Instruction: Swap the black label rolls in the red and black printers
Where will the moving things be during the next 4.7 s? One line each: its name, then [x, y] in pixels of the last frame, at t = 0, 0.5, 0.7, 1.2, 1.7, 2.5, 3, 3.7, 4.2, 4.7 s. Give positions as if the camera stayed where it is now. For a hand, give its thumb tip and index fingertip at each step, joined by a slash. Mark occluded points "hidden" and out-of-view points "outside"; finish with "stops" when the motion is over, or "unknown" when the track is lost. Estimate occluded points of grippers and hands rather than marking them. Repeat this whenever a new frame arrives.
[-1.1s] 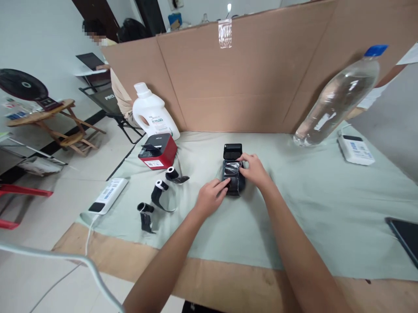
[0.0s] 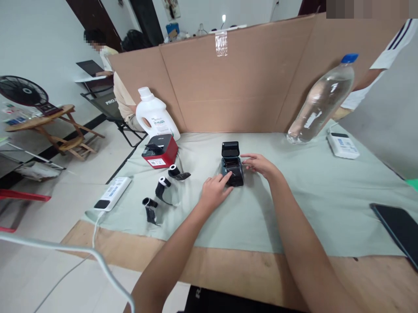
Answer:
black label printer: [232, 169] [232, 169] [232, 173] [232, 174] [231, 175] [230, 170] [302, 155] [327, 165] stops
red and black label printer: [160, 151] [160, 151] [160, 151] [160, 151] [160, 151] [160, 151] [160, 151] [160, 151] [160, 150] [189, 136]
left hand: [232, 187]/[231, 173] [232, 185]/[223, 168] [231, 190]/[226, 169] [228, 192]/[236, 181] [229, 192]/[237, 183] [229, 194]/[238, 189] [254, 222]/[261, 206] [201, 172]/[207, 165] [149, 151]/[149, 149] [172, 143]/[171, 138]
right hand: [242, 163]/[240, 158] [239, 157]/[239, 150] [238, 151]/[236, 144] [234, 162]/[234, 156] [231, 163]/[234, 154] [219, 168]/[230, 157] [292, 152]/[304, 138] [245, 151]/[250, 133] [157, 162]/[169, 149] unknown

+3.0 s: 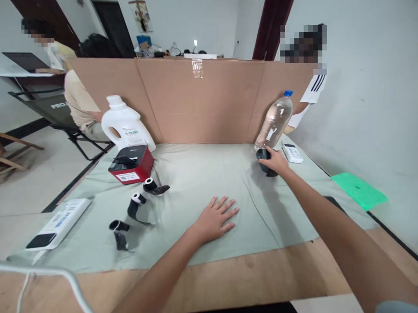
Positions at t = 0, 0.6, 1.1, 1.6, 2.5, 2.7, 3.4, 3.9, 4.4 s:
black label printer: [267, 162] [285, 168] stops
red and black label printer: [131, 164] [131, 164] [133, 163] [168, 146] [209, 177] stops
left hand: [235, 226]/[240, 210] [182, 182]/[188, 175] [118, 164]/[118, 162] [149, 155]/[147, 149] [197, 182]/[195, 175] [197, 185]/[195, 177] [197, 185]/[193, 176] [198, 188]/[198, 180] [192, 187]/[187, 174]
right hand: [259, 159]/[267, 148] [223, 160]/[226, 143] [128, 176]/[142, 161] unknown

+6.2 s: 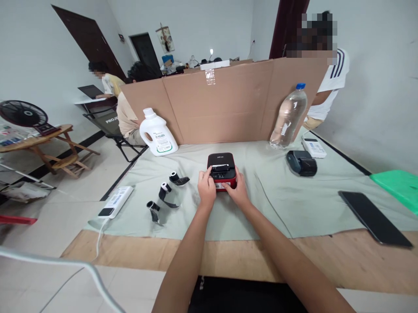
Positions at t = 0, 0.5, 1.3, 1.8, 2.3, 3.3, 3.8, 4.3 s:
black label roll with pale end: hidden [222, 170] [209, 164] [200, 160] [125, 186] [162, 175] stops
black label roll with curled tail: [165, 190] [165, 190] [165, 190] [165, 190] [165, 190] [165, 190] [164, 184] [212, 173]
left hand: [208, 177]/[212, 167] [208, 176]/[211, 168] [209, 176]/[211, 168] [210, 177]/[214, 173] [208, 174]/[209, 165] [213, 175]/[212, 165] [211, 176]/[212, 168] [209, 175]/[203, 165]
right hand: [224, 182]/[234, 166] [224, 182]/[233, 166] [219, 171]/[220, 170] [199, 159]/[195, 158] [127, 184]/[122, 181] [158, 167]/[163, 167] [169, 179]/[161, 181] [214, 169]/[211, 163]

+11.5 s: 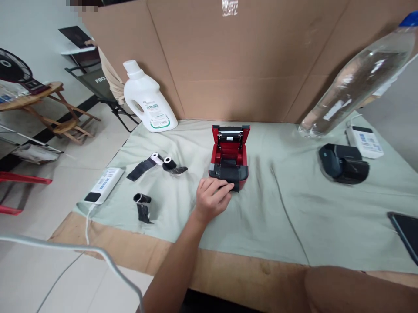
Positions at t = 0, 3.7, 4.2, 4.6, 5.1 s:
left hand: [227, 189]/[234, 187] [226, 191]/[235, 188] [226, 190]/[233, 186] [227, 190]/[234, 186] [218, 166]/[223, 166]

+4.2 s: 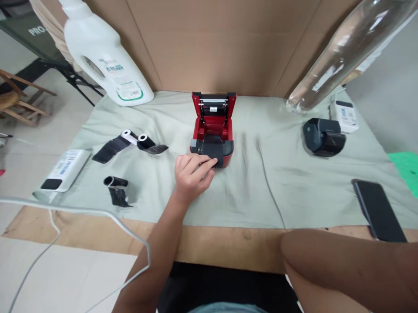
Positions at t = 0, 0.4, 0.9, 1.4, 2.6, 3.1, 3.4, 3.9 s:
black label roll with curled tail: [213, 142] [213, 142] [213, 142] [212, 141] [155, 139] [166, 139] [159, 118] [152, 126]
left hand: [209, 166]/[216, 162] [210, 166]/[217, 161] [198, 138]/[204, 138] [209, 139]/[214, 135] [163, 139]/[168, 136] [176, 141]/[173, 131] [174, 143]/[162, 129] [178, 149]/[177, 150]

